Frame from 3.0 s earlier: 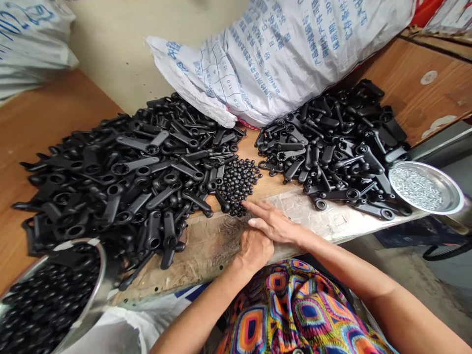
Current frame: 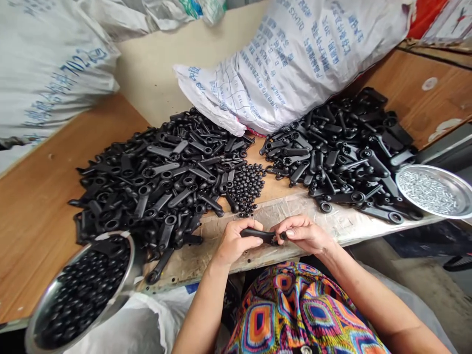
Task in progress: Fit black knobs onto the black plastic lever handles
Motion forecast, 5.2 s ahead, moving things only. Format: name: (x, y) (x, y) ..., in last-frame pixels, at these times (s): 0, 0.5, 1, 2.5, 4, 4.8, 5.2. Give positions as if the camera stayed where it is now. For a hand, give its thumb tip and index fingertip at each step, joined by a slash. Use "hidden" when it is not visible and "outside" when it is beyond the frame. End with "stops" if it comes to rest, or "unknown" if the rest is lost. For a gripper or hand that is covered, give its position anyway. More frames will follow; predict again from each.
black plastic lever handle: (258, 235) (264, 220) (258, 225) (269, 229) (247, 244) (252, 243) (253, 245)
small black round knob: (283, 236) (280, 236) (277, 235) (276, 223) hidden hidden (268, 236)
left hand: (261, 240)/(262, 234) (270, 216)/(262, 207) (266, 229)/(268, 221) (265, 227)/(267, 231) (247, 241)/(249, 237) (249, 241)/(252, 236) (252, 244)/(257, 240)
right hand: (289, 235)/(280, 233) (280, 242)/(265, 234) (282, 240)/(269, 237) (278, 220)/(276, 222) (273, 220)/(273, 218) (279, 219)/(274, 211) (270, 233)/(267, 234)

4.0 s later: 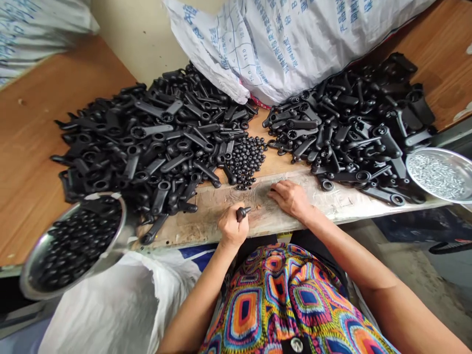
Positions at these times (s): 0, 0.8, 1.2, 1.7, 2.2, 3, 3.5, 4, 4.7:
black plastic lever handle: (241, 214) (246, 213) (247, 214) (252, 206) (257, 208) (264, 210) (270, 202) (308, 165) (387, 89)
left hand: (241, 211)/(244, 207) (244, 211)/(247, 207) (247, 213)/(252, 210) (252, 205)/(257, 202) (257, 208)/(261, 208) (259, 208)/(261, 209) (258, 202)/(261, 203) unknown
right hand: (270, 193)/(270, 193) (277, 190)/(272, 183) (266, 202)/(263, 203) (267, 196)/(261, 196) (271, 198)/(264, 199) (274, 197)/(275, 209) (297, 167)/(284, 154) (252, 197)/(247, 184) (407, 87)/(400, 92)

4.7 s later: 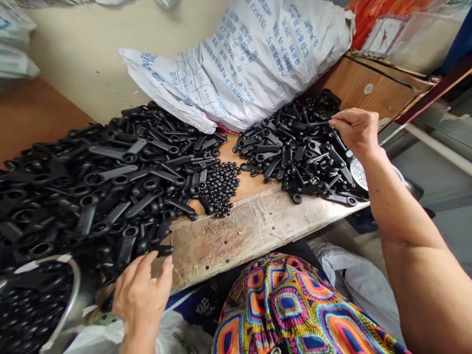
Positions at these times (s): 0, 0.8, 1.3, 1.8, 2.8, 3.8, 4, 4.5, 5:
black plastic lever handle: hidden hidden (163, 239) (162, 231) (213, 255) (224, 238) (219, 230) (237, 239) (238, 236)
small black round knob: hidden hidden hidden hidden hidden (242, 228) (245, 233) (252, 231) (252, 224)
left hand: (167, 259)/(157, 252) (143, 261)/(130, 258) (134, 271)/(134, 265) (168, 240)/(158, 235) (204, 258)/(213, 249) (228, 231)/(236, 240) (222, 227)/(230, 227) (240, 257)/(243, 241) (238, 232)/(237, 216)
right hand: (333, 123)/(330, 124) (285, 234)/(276, 226) (266, 193)/(258, 191) unknown

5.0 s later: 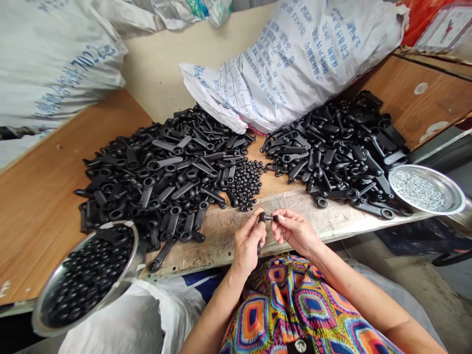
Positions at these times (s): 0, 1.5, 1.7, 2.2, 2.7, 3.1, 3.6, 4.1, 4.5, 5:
black plastic lever handle: (261, 227) (267, 232) (245, 222) hidden hidden hidden hidden hidden hidden hidden
black plastic lever handle: (188, 225) (188, 225) (188, 225) (182, 233) (175, 241) (235, 231) (238, 226) (250, 226) (259, 225) (260, 227)
left hand: (262, 224)/(261, 210) (262, 227)/(253, 206) (217, 228)/(213, 217) (189, 238)/(184, 231) (179, 240)/(178, 237) (231, 245)/(234, 247) (239, 232)/(241, 231) (259, 229)/(260, 227) (263, 225)/(267, 228) (257, 230)/(262, 220)
right hand: (279, 218)/(274, 217) (274, 232)/(265, 231) (271, 199)/(265, 194) unknown

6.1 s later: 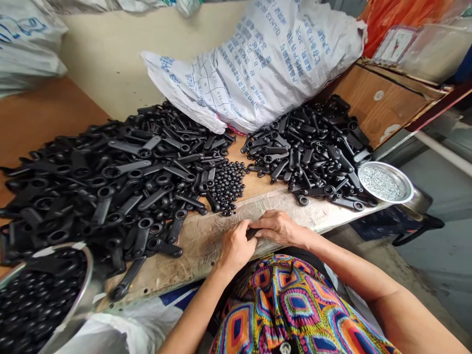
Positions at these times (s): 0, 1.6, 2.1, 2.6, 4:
black plastic lever handle: (168, 249) (223, 242) (234, 236) (239, 234) (248, 226)
left hand: (253, 234)/(254, 223) (224, 247)/(226, 234) (229, 234)/(236, 232) (232, 237)/(239, 231) (247, 228)/(248, 213)
right hand: (256, 236)/(246, 228) (247, 199)/(247, 199) (258, 214)/(260, 214) (264, 215)/(263, 220) (259, 226)/(254, 224)

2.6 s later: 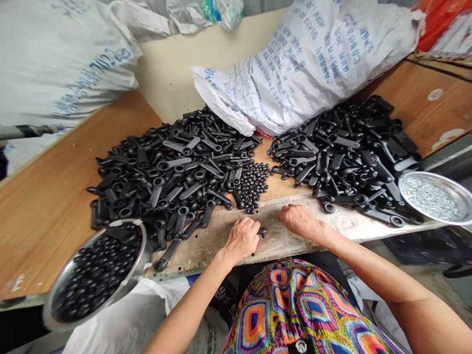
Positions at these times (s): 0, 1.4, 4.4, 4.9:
black plastic lever handle: (260, 232) (270, 226) hidden hidden
left hand: (254, 234)/(260, 229) (269, 227)/(271, 213) (233, 224)/(220, 215) (219, 226)/(216, 230)
right hand: (285, 217)/(284, 221) (283, 227)/(277, 224) unknown

